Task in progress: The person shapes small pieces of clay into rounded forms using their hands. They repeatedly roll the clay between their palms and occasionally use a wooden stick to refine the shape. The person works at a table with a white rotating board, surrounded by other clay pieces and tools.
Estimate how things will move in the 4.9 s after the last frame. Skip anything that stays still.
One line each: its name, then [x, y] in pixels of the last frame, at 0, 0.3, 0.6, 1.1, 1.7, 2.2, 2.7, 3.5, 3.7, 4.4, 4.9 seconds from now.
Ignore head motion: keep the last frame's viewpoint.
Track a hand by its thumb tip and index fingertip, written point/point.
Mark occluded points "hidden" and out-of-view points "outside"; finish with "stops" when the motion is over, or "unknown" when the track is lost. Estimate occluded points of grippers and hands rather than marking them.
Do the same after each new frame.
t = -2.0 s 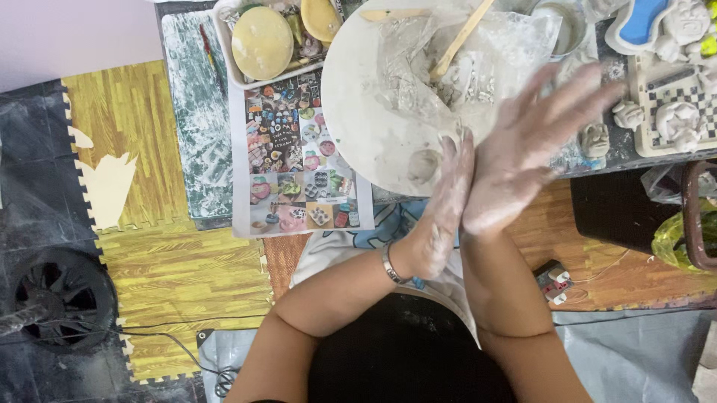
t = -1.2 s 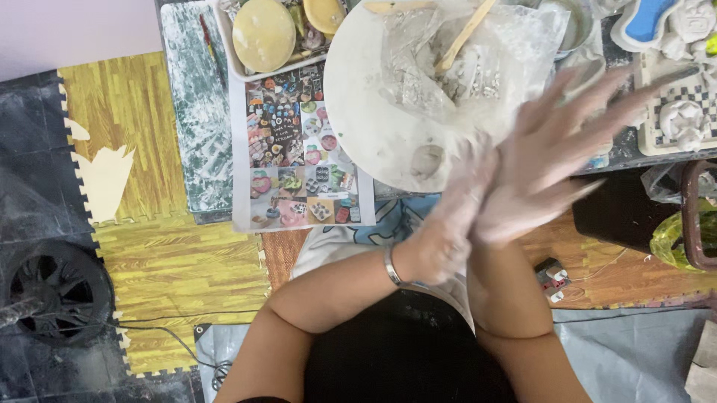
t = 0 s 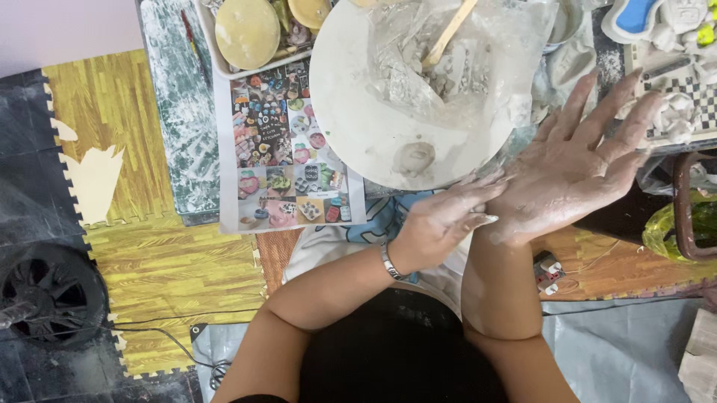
left hand: [484, 220]/[495, 187] [428, 200]/[436, 203] [408, 205]/[420, 211] [353, 192]/[383, 144] [417, 240]/[426, 117] [415, 242]/[473, 142] [450, 278]/[471, 160] [591, 232]/[609, 135] [515, 263]/[559, 140] [421, 173]/[417, 158] [374, 137]/[370, 101]
right hand: [627, 164]/[627, 100] [506, 188]/[485, 140] [431, 219]/[419, 179] [410, 198]/[415, 181] [445, 247]/[440, 136] [468, 261]/[484, 141] [508, 237]/[524, 126] [525, 218]/[533, 125] [509, 225]/[505, 136] [644, 155]/[628, 91] [574, 104]/[567, 80]

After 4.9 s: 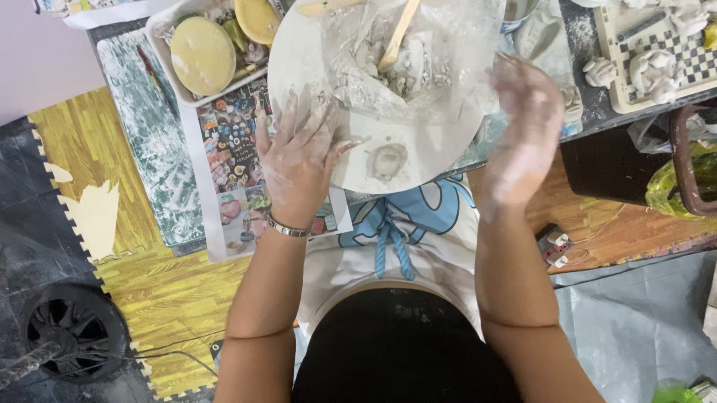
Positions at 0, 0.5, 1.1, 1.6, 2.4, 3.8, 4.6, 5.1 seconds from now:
wooden sculpting stick: [401, 29] [401, 29] [397, 30] [493, 104] [484, 121] [450, 123] [476, 123] [396, 65]
rounded clay figure: [388, 161] [388, 161] [384, 161] [383, 169] [387, 172] [391, 172] [385, 178] [365, 207]
left hand: [344, 148]/[333, 113] [404, 178]/[363, 141] [396, 171]/[374, 140] [397, 185]/[379, 147] [395, 187]/[382, 152] [385, 187]/[382, 152] [391, 190]/[378, 157] [383, 221]/[364, 178]

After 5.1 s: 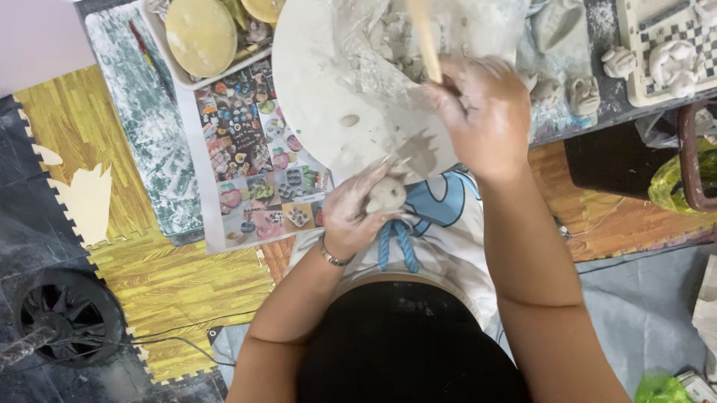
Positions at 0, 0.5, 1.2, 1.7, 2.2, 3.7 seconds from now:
wooden sculpting stick: [426, 39] [373, 23] [364, 48] [372, 54] stops
rounded clay figure: [387, 196] [325, 203] [343, 199] [387, 167] [379, 160] [388, 175]
left hand: [399, 210]/[380, 163] [350, 218]/[318, 177] [360, 212]/[340, 169] [401, 186]/[388, 143] [395, 178]/[383, 136] [385, 190]/[378, 159]
right hand: [434, 89]/[438, 68] [378, 92]/[373, 72] [391, 114]/[393, 101] unknown

